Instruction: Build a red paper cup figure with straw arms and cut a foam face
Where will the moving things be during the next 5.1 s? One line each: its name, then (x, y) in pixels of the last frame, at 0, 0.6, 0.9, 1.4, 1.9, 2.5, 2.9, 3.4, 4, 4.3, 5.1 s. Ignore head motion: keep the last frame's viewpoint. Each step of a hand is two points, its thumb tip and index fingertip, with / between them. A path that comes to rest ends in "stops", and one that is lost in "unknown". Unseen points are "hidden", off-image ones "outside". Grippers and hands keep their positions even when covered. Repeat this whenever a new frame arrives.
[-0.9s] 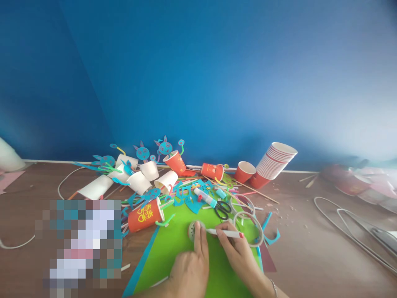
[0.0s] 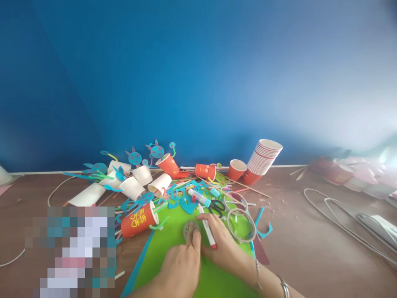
white marker with red end: (207, 227) (202, 229) (202, 228) (201, 226) (202, 227) (213, 274) (186, 273) (186, 271) (203, 268) (212, 253) (219, 237)
left hand: (183, 257)/(196, 231) (187, 240)/(193, 228) (178, 227)/(189, 223) (182, 229)/(191, 230) (188, 239)/(188, 235) (191, 244)/(183, 236) (190, 243)/(183, 235) (190, 243)/(184, 234) (190, 244)/(184, 235) (192, 246)/(184, 235) (191, 242)/(184, 236)
right hand: (204, 241)/(198, 222) (195, 242)/(193, 220) (197, 243)/(193, 219) (198, 242)/(193, 220) (196, 242)/(193, 221) (205, 262)/(197, 263) (194, 265)/(184, 272) (195, 264)/(182, 268) (199, 268)/(191, 268) (202, 252)/(200, 262) (211, 235)/(209, 245)

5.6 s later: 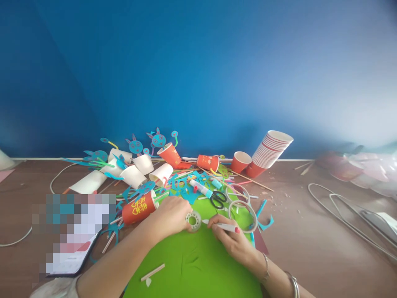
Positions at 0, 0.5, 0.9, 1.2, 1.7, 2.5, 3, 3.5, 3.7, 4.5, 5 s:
white marker with red end: (221, 226) (220, 228) (220, 230) (219, 236) (217, 243) (226, 242) (221, 228) (220, 228) (220, 227) (197, 206) (192, 214)
small clear tape roll: (193, 221) (193, 221) (193, 221) (193, 221) (193, 221) (193, 221) (182, 206) (178, 215) stops
left hand: (191, 229)/(185, 224) (190, 228)/(185, 224) (190, 227)/(189, 221) (191, 227)/(190, 219) (190, 228)/(189, 218) (195, 230)/(187, 227) (180, 213)/(182, 203) (175, 224)/(180, 211) (176, 223)/(180, 204) (178, 224)/(180, 207) (176, 222)/(180, 207)
right hand: (211, 224)/(209, 231) (211, 226)/(208, 233) (211, 229)/(208, 236) (210, 233)/(207, 241) (210, 242)/(205, 248) (216, 236)/(210, 241) (213, 225)/(207, 222) (212, 225)/(207, 223) (211, 225)/(206, 223) (189, 206)/(190, 212) (186, 212)/(184, 218)

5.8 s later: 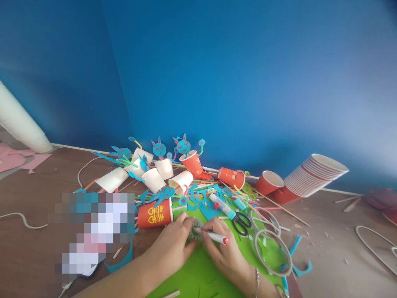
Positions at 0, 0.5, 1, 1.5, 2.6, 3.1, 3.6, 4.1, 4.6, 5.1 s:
white marker with red end: (212, 236) (212, 234) (205, 216) (193, 219) (209, 228) (224, 213) (224, 215) stops
small clear tape roll: (195, 232) (196, 231) (196, 233) (192, 233) (194, 231) (195, 231) (197, 246) (196, 247) stops
left hand: (196, 240)/(197, 224) (196, 239)/(197, 225) (196, 242)/(197, 227) (198, 240)/(199, 226) (198, 242)/(199, 228) (196, 243)/(197, 225) (196, 258)/(197, 234) (193, 259)/(197, 234) (194, 260)/(197, 236) (190, 258)/(196, 237)
right hand: (204, 231)/(203, 237) (203, 229)/(204, 238) (200, 217)/(205, 225) (195, 223)/(199, 230) (202, 228)/(198, 233) (222, 207)/(218, 213) (222, 209)/(218, 215) stops

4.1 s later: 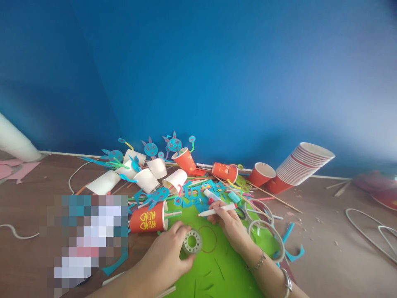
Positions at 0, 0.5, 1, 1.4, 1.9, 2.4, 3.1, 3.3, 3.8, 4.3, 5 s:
white marker with red end: (217, 210) (216, 211) (217, 211) (220, 237) (209, 254) (208, 249) (195, 226) (191, 228) (199, 258) (206, 249) (225, 213)
small clear tape roll: (192, 243) (192, 240) (194, 238) (195, 237) (190, 240) (187, 240) (186, 244) (182, 244) (179, 244) (182, 243) (190, 245)
left hand: (189, 255)/(192, 230) (189, 255)/(192, 231) (186, 253)/(191, 233) (189, 255)/(194, 236) (189, 254)/(194, 233) (191, 253)/(194, 235) (194, 257)/(193, 237) (194, 255)/(193, 237) (186, 254)/(187, 245) (194, 254)/(190, 242) (191, 255)/(192, 233)
right hand: (214, 204)/(211, 210) (213, 205)/(211, 212) (213, 204)/(211, 212) (210, 235)/(210, 240) (201, 249)/(198, 252) (200, 245)/(198, 250) (193, 232)/(197, 236) (191, 233)/(194, 239) (198, 247)/(192, 254) (198, 249)/(195, 256) (222, 206)/(221, 213)

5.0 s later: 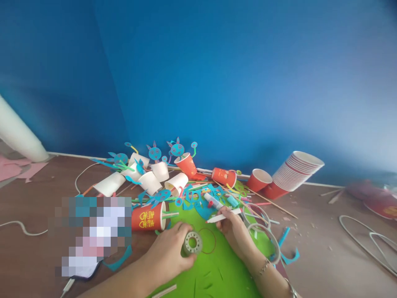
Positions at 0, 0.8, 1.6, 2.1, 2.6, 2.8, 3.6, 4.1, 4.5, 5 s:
white marker with red end: (224, 216) (225, 217) (237, 219) (232, 236) (227, 250) (226, 253) (224, 254) (224, 251) (224, 247) (225, 244)
small clear tape roll: (192, 243) (187, 222) (184, 216) stops
left hand: (192, 256)/(193, 234) (181, 226)/(184, 210) (199, 253)/(207, 247) unknown
right hand: (221, 209)/(221, 216) (223, 208)/(216, 215) (234, 213)/(226, 215) (219, 225)/(225, 236) (212, 246)/(224, 250) (211, 250)/(222, 252) (210, 251)/(220, 253) (210, 246)/(219, 251) (210, 242)/(219, 247) (211, 237)/(220, 244)

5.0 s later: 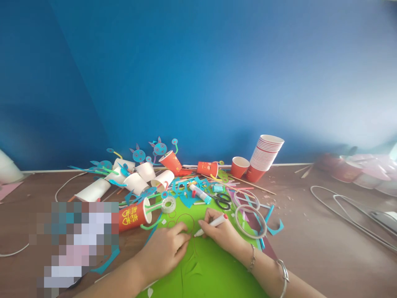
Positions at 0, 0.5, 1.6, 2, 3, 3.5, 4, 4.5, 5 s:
white marker with red end: (211, 226) (211, 227) (213, 234) (217, 230) (215, 232) (215, 228) stops
right hand: (198, 223)/(207, 227) (201, 225)/(209, 228) (204, 236)/(210, 235) (206, 230)/(214, 230) (206, 233)/(213, 232) (205, 229)/(211, 229) (205, 223)/(212, 226) (204, 222)/(211, 226) (208, 224)/(214, 226)

